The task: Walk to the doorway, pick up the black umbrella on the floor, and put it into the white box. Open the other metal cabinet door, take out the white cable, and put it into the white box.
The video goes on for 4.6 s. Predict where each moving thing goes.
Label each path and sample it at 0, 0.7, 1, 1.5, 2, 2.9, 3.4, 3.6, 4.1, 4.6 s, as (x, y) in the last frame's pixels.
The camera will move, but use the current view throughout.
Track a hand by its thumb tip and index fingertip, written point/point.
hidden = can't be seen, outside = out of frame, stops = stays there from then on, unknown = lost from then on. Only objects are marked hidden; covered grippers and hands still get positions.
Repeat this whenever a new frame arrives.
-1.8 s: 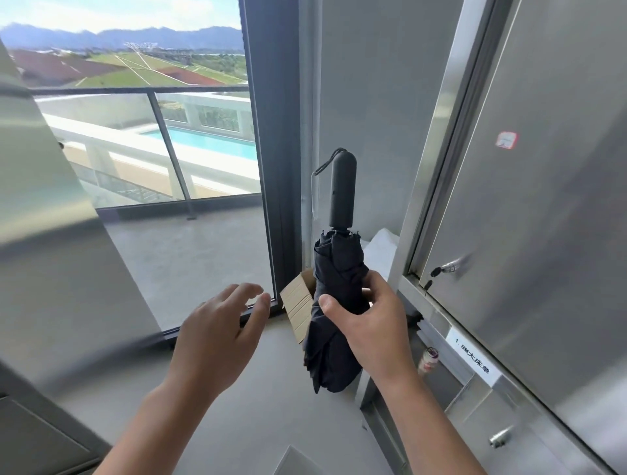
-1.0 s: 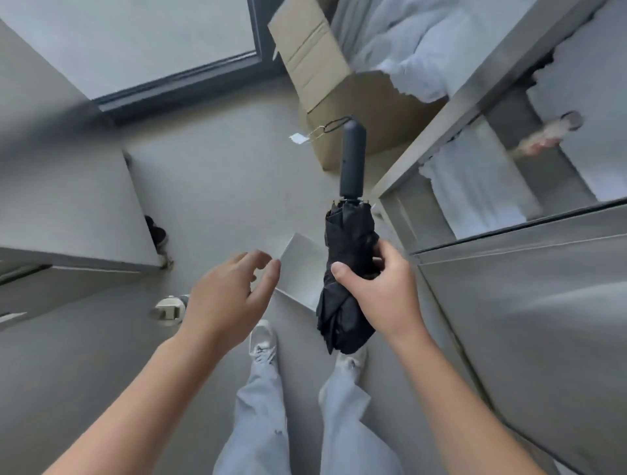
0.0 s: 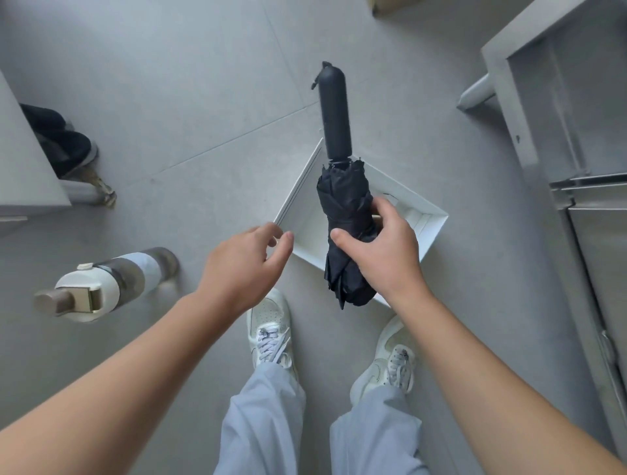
black folded umbrella: (344, 191) (300, 224) (326, 244) (326, 244) hidden hidden hidden hidden hidden hidden
left hand: (289, 233)/(284, 244) (272, 241)/(268, 253) (282, 208)/(277, 218) unknown
right hand: (335, 231)/(350, 209) (314, 243)/(312, 217) (344, 211)/(354, 177) unknown

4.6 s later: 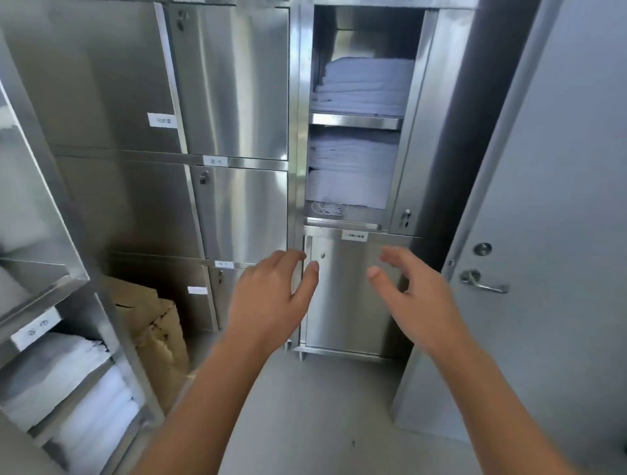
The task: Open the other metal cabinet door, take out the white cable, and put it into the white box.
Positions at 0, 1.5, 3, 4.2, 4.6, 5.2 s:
coiled white cable: (326, 209) (326, 209) (331, 202) (331, 216) (343, 192) (320, 196)
left hand: (312, 264)/(307, 260) (343, 192)/(338, 196) (332, 195)/(326, 201) (326, 196)/(323, 202) (331, 178)/(326, 186) (312, 192)/(302, 198)
right hand: (373, 267)/(379, 247) (363, 197)/(368, 194) (336, 196)/(337, 193) (336, 217)/(334, 208) (343, 190)/(344, 191) (326, 195)/(328, 199)

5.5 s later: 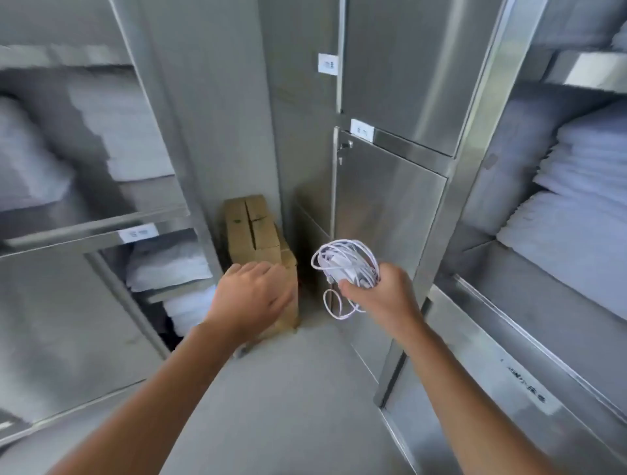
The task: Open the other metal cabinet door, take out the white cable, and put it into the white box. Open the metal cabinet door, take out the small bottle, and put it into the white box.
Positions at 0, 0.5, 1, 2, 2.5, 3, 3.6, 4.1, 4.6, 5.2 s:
coiled white cable: (346, 268) outside outside outside outside outside outside outside outside hidden
left hand: (293, 282)/(282, 283) outside outside outside outside outside outside outside outside outside
right hand: (342, 283)/(355, 286) outside/(10, 399) outside outside outside outside outside outside outside outside

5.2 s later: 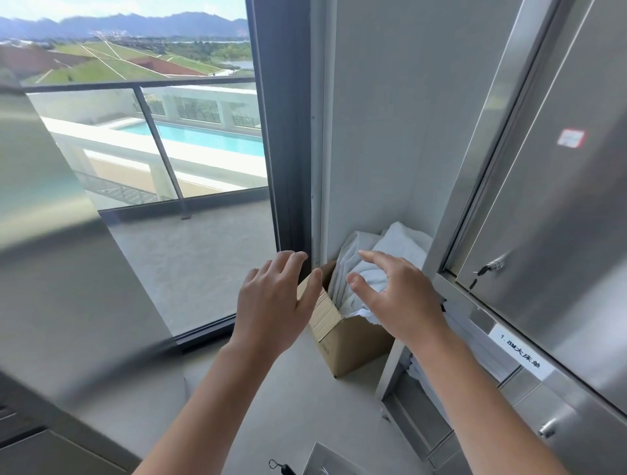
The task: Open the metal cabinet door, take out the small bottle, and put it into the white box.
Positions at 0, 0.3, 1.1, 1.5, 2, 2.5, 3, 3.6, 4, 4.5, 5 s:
left hand: (315, 271)/(304, 264) (309, 280)/(299, 275) (513, 372)/(499, 346) unknown
right hand: (351, 271)/(360, 248) (354, 278)/(362, 258) (611, 444)/outside unknown

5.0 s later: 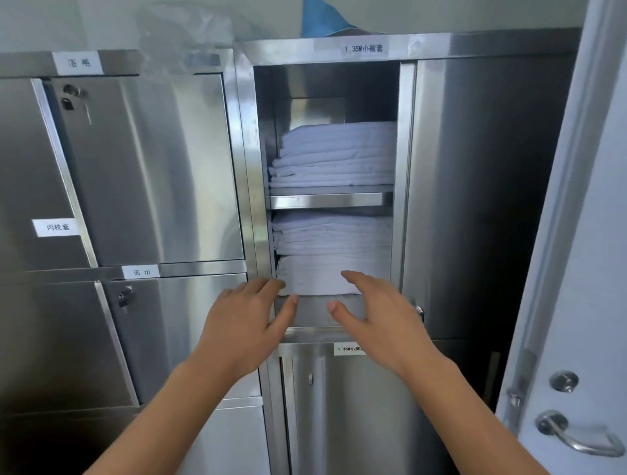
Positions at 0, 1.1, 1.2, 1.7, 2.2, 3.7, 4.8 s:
sliding steel cabinet door: (475, 201) (475, 201) (477, 193) (481, 195) (522, 191) (501, 191) (364, 205)
left hand: (295, 297)/(285, 289) (346, 251)/(349, 254) (349, 252)/(351, 255) (364, 256)/(366, 258) (382, 257)/(385, 257) (352, 263)/(353, 262) (250, 288)/(243, 288)
right hand: (331, 300)/(343, 267) (380, 257)/(399, 248) (381, 257)/(399, 250) (390, 261)/(398, 255) (430, 259)/(432, 260) (412, 259)/(408, 263) (291, 279)/(298, 264)

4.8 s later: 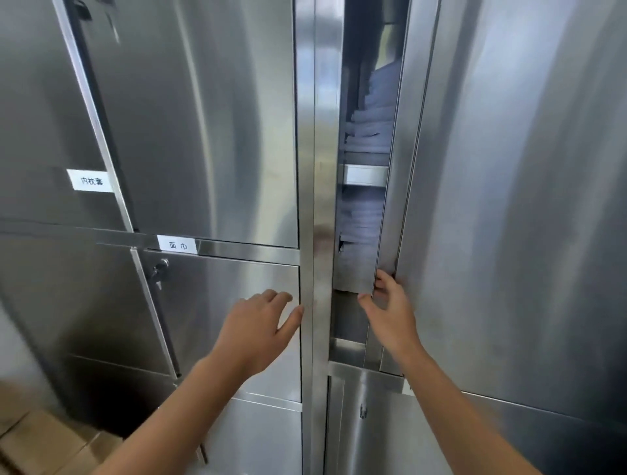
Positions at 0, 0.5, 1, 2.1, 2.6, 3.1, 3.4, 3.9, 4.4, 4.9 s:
sliding steel cabinet door: (514, 196) (423, 202) (397, 222) hidden hidden hidden hidden hidden hidden hidden
left hand: (300, 307)/(291, 298) (230, 310)/(226, 304) (193, 325)/(190, 325) unknown
right hand: (360, 292)/(373, 269) (319, 288)/(336, 264) (246, 317)/(261, 290) unknown

